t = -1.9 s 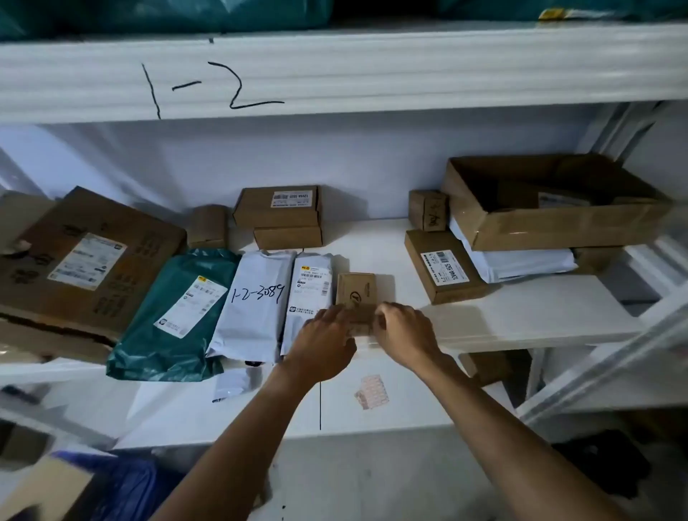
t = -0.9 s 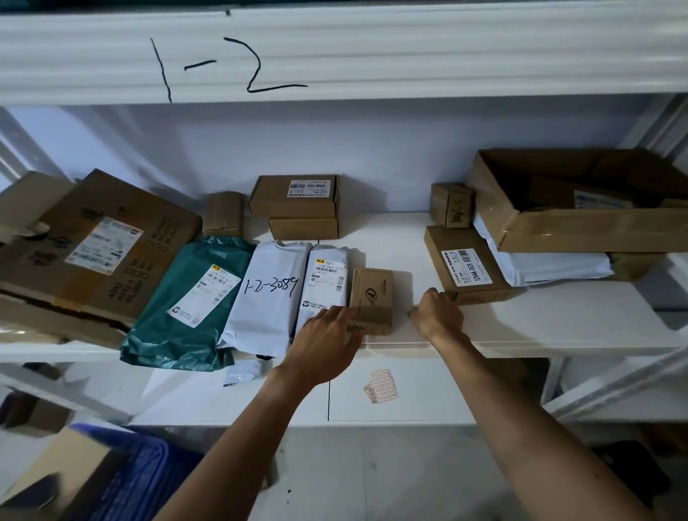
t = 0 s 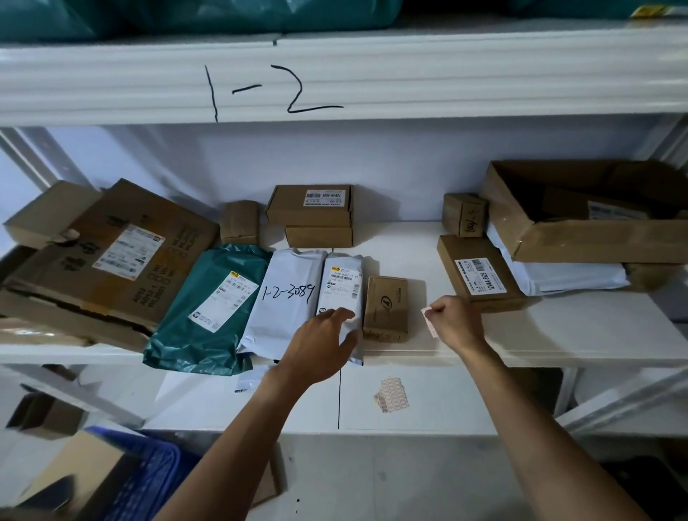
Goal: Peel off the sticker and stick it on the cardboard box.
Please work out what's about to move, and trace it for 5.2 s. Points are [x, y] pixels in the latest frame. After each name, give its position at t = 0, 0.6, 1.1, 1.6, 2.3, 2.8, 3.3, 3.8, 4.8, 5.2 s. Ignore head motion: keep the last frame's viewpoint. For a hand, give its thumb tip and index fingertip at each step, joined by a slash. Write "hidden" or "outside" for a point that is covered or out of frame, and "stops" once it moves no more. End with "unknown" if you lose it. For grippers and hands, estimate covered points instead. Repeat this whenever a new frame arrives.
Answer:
strip of red-and-white stickers on yellow backing: [429, 320] [351, 320] [345, 306] [344, 313] [354, 318] [358, 317] [356, 321] [350, 328] [420, 296] [434, 323]
small red-and-white sticker: hidden hidden hidden hidden hidden [359, 305] [379, 294] [357, 305] [371, 297] [390, 304]
left hand: [357, 328]/[355, 312] [347, 316]/[353, 312] [336, 300]/[341, 302] [338, 299]/[341, 299] [353, 311]/[351, 312] [352, 313]/[355, 314] [345, 316]/[356, 312] [352, 303]/[364, 314] [362, 304]/[368, 313] [381, 311]/[385, 321]
right hand: [429, 311]/[430, 318] [358, 307]/[355, 298] [354, 291]/[355, 284] [353, 298]/[352, 290] [360, 307]/[359, 308] [366, 305]/[364, 305] [388, 292]/[387, 291] [367, 313]/[367, 303] [424, 304]/[421, 300] [441, 329]/[432, 320]

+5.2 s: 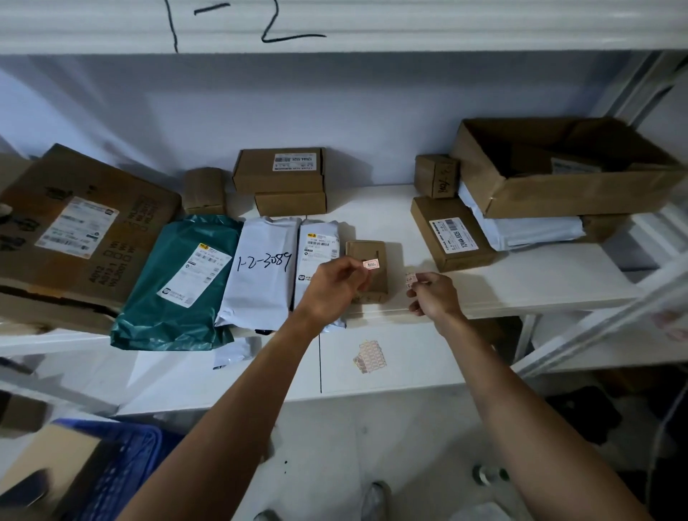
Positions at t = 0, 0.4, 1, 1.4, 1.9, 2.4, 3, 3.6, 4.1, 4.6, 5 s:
small red-and-white sticker: [371, 264] [378, 267] [381, 272] [386, 280] [385, 284] stops
left hand: [363, 272]/[367, 281] [370, 276]/[375, 277] [376, 278]/[379, 283] [361, 274]/[368, 275] [378, 277]/[377, 279] stops
right hand: [419, 287]/[410, 280] [391, 263]/[390, 268] [388, 268]/[388, 270] [394, 278]/[391, 281] [394, 280]/[390, 286] [392, 284]/[388, 287] [391, 286]/[388, 289] [390, 287]/[388, 288] [388, 286]/[389, 287] [387, 280]/[387, 286] [381, 284]/[384, 290]

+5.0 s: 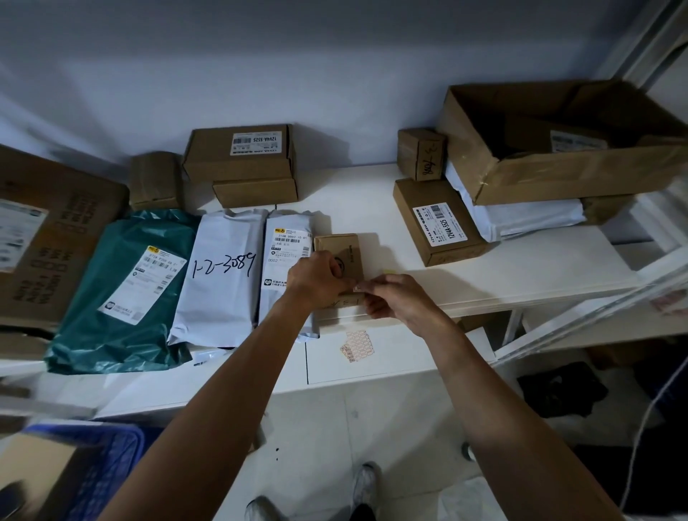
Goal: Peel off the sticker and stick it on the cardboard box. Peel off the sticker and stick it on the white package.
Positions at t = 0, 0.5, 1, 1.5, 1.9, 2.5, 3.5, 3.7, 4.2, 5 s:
strip of red-and-white stickers on yellow backing: hidden hidden [387, 271] [302, 271] [263, 283] [260, 278] [266, 299] [261, 304] [270, 304] [276, 297]
left hand: [355, 282]/[337, 276] [307, 273]/[305, 276] [273, 334]/[277, 338] [271, 304]/[279, 304] [262, 293]/[263, 295] [238, 275]/[250, 277] [257, 300]/[261, 303] [249, 298]/[258, 298] [259, 302]/[262, 302] [269, 298]/[273, 298]
right hand: [358, 286]/[362, 292] [384, 280]/[415, 265] [385, 276]/[387, 285] [303, 278]/[303, 279] [272, 287]/[265, 296] [268, 280]/[269, 291] [272, 283]/[266, 279] [268, 285]/[265, 283] [271, 295]/[270, 297] [285, 288]/[282, 289]

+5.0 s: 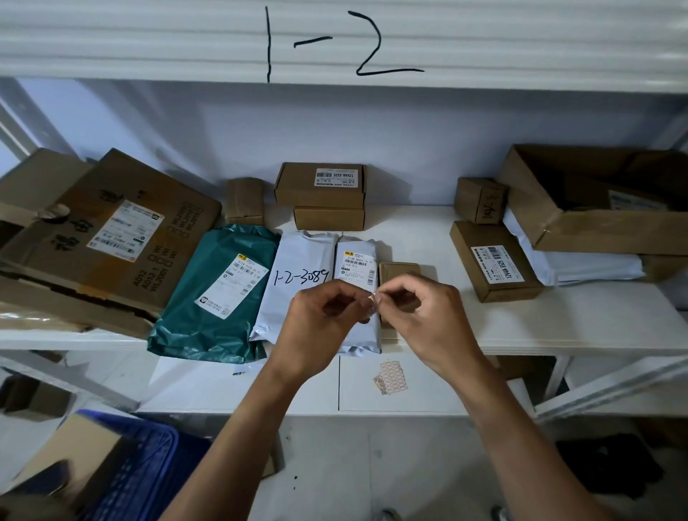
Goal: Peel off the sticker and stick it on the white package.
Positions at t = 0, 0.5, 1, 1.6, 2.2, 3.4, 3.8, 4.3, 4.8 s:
strip of red-and-white stickers on yellow backing: [371, 304] [369, 311] [367, 318] [396, 301] [417, 301] [412, 295] [409, 296] [394, 300] [377, 305]
small red-and-white sticker: [372, 298] [385, 292] [362, 307] [366, 298] [352, 302] [346, 301] [346, 300] [355, 299] [341, 296]
left hand: [364, 304]/[368, 304] [361, 312]/[381, 317] [357, 306]/[375, 311] [361, 307]/[373, 313] [342, 308]/[353, 315] [337, 306]/[350, 315] [337, 306]/[348, 313] [347, 306]/[354, 316] [334, 305]/[349, 310]
right hand: [380, 297]/[376, 298] [393, 293]/[392, 292] [383, 311]/[388, 329] [393, 311]/[392, 316] [420, 305]/[417, 312] [404, 302]/[416, 304] [412, 294]/[408, 302] [349, 325]/[350, 338] [344, 315]/[347, 324]

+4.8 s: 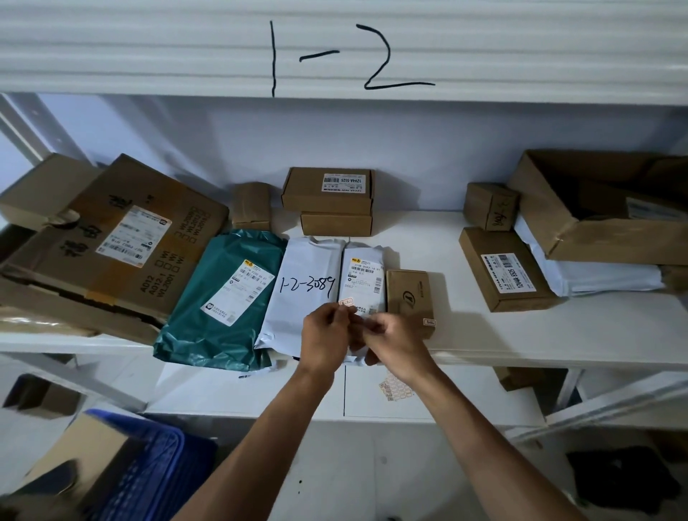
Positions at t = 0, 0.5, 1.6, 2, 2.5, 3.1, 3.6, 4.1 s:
strip of red-and-white stickers on yellow backing: [383, 316] [364, 321] [447, 328] stops
small red-and-white sticker: [347, 305] [362, 291] [362, 321] [362, 319] [364, 311] [367, 302] stops
left hand: [340, 314]/[356, 319] [362, 303]/[375, 302] [353, 335]/[366, 336] [349, 333]/[365, 333] [352, 323]/[366, 325] [355, 315]/[369, 316] [352, 311]/[369, 315] [339, 304]/[346, 298]
right hand: [350, 325]/[353, 334] [366, 328]/[368, 342] [366, 320]/[365, 322] [370, 316]/[370, 319] [372, 309]/[372, 313] [377, 300]/[375, 304] [378, 299]/[376, 302] [378, 302]/[375, 309]

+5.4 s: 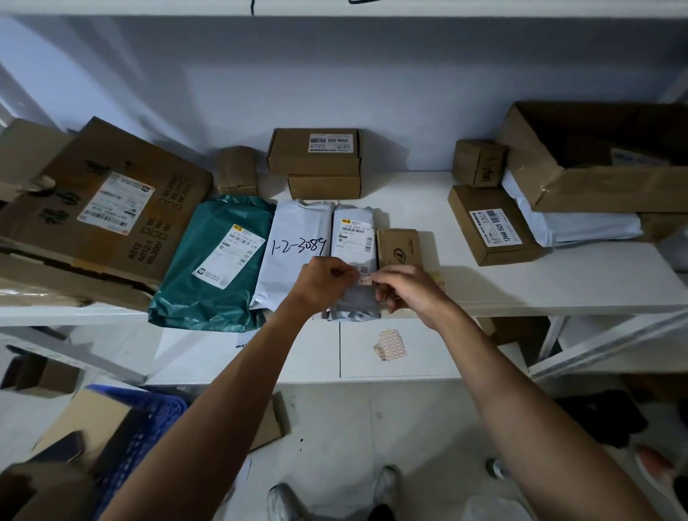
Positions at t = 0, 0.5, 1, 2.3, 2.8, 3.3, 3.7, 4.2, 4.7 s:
left hand: [354, 275]/[355, 278] [337, 266]/[342, 268] [336, 290]/[341, 284] [342, 298]/[358, 282] [342, 301]/[359, 284] [334, 313]/[356, 282] [336, 313]/[351, 287] [303, 291]/[314, 279] [301, 296]/[312, 277]
right hand: [373, 276]/[369, 283] [369, 273]/[369, 278] [364, 284]/[365, 289] [367, 281]/[369, 293] [366, 281]/[374, 288] [377, 297]/[363, 276] [380, 304]/[369, 279] [413, 268]/[410, 262] [434, 282]/[447, 286]

